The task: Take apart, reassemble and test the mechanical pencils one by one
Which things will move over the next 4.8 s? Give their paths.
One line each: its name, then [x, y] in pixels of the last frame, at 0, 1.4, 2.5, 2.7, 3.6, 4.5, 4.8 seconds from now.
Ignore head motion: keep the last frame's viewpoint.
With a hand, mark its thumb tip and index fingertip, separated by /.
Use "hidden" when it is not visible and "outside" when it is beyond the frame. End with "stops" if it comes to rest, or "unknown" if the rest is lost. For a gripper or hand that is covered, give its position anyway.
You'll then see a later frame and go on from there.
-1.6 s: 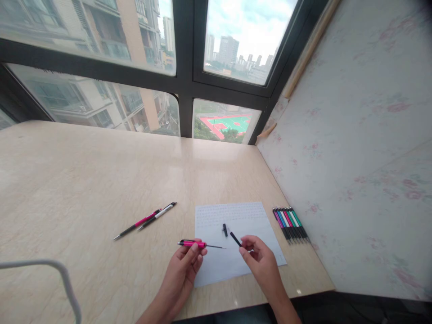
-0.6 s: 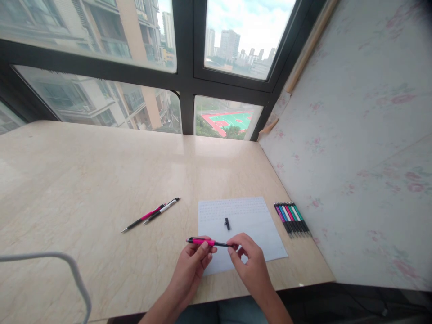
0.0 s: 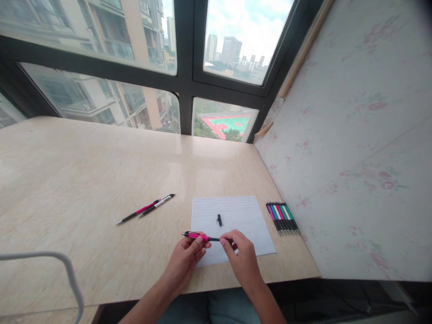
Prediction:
pink mechanical pencil body: [197, 236] [195, 235] [194, 235] [193, 233] [190, 231] stops
thin black pencil barrel tube: [215, 239] [214, 241] [212, 240] [211, 238] [208, 235] stops
left hand: [203, 238]/[203, 236] [203, 238]/[202, 236] [201, 237]/[201, 235] [199, 236]/[199, 234] [196, 232]/[196, 230] stops
right hand: [223, 239]/[221, 244] [217, 244]/[217, 240] [221, 238]/[217, 242] [230, 228]/[225, 219] [230, 223]/[227, 226] [226, 238]/[222, 238] [228, 235]/[224, 233]

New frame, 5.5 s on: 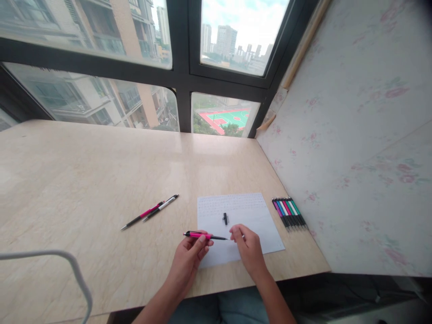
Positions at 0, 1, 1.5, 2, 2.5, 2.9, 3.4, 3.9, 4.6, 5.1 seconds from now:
thin black pencil barrel tube: [218, 238] [220, 241] [219, 239] [219, 239] [225, 237] [233, 235] [239, 221] [232, 221] [230, 221] [228, 222]
left hand: [207, 236]/[205, 234] [207, 238]/[207, 235] [207, 239]/[206, 235] [208, 239]/[207, 236] [206, 236]/[204, 234] [201, 234]/[201, 232] stops
right hand: [235, 226]/[229, 234] [223, 243]/[223, 236] [226, 235]/[223, 248] [225, 236]/[223, 250] [231, 240]/[229, 239] [237, 237]/[235, 235] [242, 221]/[241, 225] [232, 222]/[226, 216] [229, 221]/[224, 217] [231, 219]/[229, 215]

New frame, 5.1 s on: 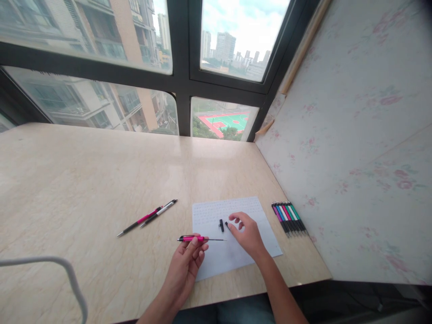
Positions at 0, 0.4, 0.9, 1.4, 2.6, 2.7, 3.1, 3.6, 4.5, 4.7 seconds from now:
pink mechanical pencil body: [194, 238] [194, 239] [194, 239] [196, 241] [197, 241] [196, 241] [195, 240] [199, 245] stops
thin black pencil barrel tube: [228, 226] [228, 226] [228, 226] [228, 226] [230, 229] [234, 228] [235, 241] [220, 247] stops
left hand: [198, 241]/[198, 237] [197, 241]/[198, 237] [198, 241]/[198, 237] [203, 243]/[200, 239] [203, 243]/[200, 239] [202, 242]/[199, 239] [201, 241]/[199, 239] [207, 247]/[205, 243] stops
right hand: [231, 226]/[229, 221] [236, 244]/[232, 244] [235, 243]/[232, 243] [231, 245]/[228, 244] [233, 230]/[231, 231] [236, 231]/[234, 232] [238, 241]/[237, 241] [223, 249]/[221, 248] [226, 244]/[225, 259] [225, 247]/[226, 255]

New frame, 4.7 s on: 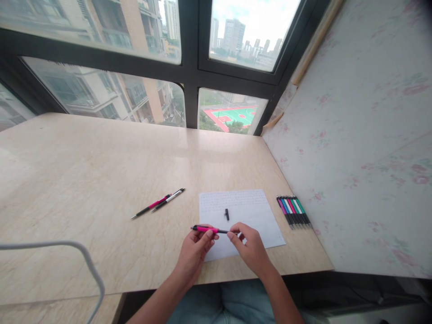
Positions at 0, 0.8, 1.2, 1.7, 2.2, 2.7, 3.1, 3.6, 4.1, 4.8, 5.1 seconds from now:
black rubber grip sleeve: [227, 214] [227, 214] [227, 214] [227, 214] [227, 214] [227, 214] [236, 215] [234, 229] [223, 232] [218, 227] [216, 225]
small metal cone tip: [225, 215] [225, 215] [225, 215] [225, 215] [225, 215] [225, 215] [225, 215] [225, 215] [225, 215] [225, 212] [231, 224]
right hand: [230, 232]/[230, 239] [230, 229]/[230, 243] [229, 230]/[230, 240] [231, 222]/[232, 236] [227, 230]/[228, 245] [228, 220]/[230, 218] [240, 220]/[239, 219] [240, 232]/[236, 230] [227, 236]/[224, 234] [227, 215]/[223, 212] [232, 221]/[231, 222]

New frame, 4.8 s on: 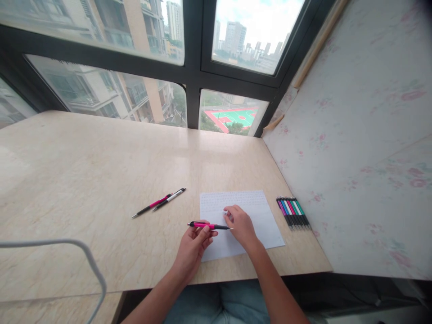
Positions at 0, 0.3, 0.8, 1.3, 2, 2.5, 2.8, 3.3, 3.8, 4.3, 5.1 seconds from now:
pink mechanical pencil body: [203, 225] [201, 224] [201, 224] [204, 226] [206, 226] [208, 228] [209, 228] [214, 231] [239, 224] [252, 218] [259, 216]
black rubber grip sleeve: [219, 227] [217, 225] [217, 225] [222, 228] [224, 231] [227, 231] [228, 234] [227, 244] [235, 243] [246, 230] [253, 226]
small metal cone tip: [225, 212] [232, 224] [232, 228] [230, 229] [231, 233] hidden hidden hidden [230, 251] [239, 235] [246, 232]
left hand: [209, 226]/[207, 224] [208, 225]/[205, 223] [208, 226]/[205, 223] [212, 229]/[208, 225] [213, 229]/[210, 225] [214, 231]/[211, 227] [214, 233]/[213, 228] [220, 238]/[219, 237] [215, 232]/[216, 233] [214, 231]/[216, 234] [221, 241]/[222, 242]
right hand: [228, 215]/[223, 212] [233, 222]/[231, 222] [234, 227]/[232, 226] [231, 230]/[229, 229] [232, 233]/[230, 230] [234, 228]/[234, 245] [235, 231]/[231, 234] [223, 249]/[220, 243] [235, 235]/[248, 207] [250, 222]/[263, 206] [258, 220]/[268, 207]

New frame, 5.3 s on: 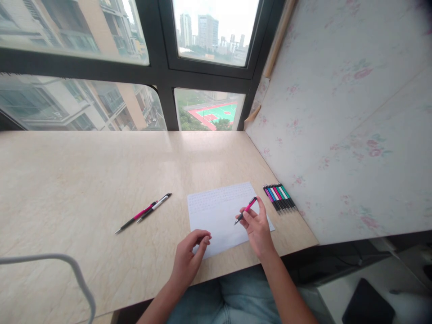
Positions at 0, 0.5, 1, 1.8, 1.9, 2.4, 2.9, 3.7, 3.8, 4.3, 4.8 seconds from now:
pink mechanical pencil body: [248, 208] [246, 210] [243, 209] [243, 208] [245, 207] [236, 197] [237, 203] [235, 204] stops
black rubber grip sleeve: [240, 218] [237, 221] [233, 220] [234, 219] [235, 218] [225, 203] hidden hidden hidden hidden hidden
small metal cone tip: [236, 223] [232, 227] [229, 226] [229, 226] [231, 225] [219, 206] stops
left hand: [208, 238]/[210, 238] [200, 233]/[204, 230] [200, 235]/[205, 232] [200, 235]/[204, 232] [200, 235]/[204, 232] [201, 237]/[207, 233] [202, 236]/[207, 235] stops
right hand: [246, 212]/[257, 197] [243, 214]/[256, 198] [239, 214]/[254, 196] [240, 214]/[254, 196] [240, 214]/[256, 195] [225, 199]/[227, 201] [221, 198]/[224, 208] stops

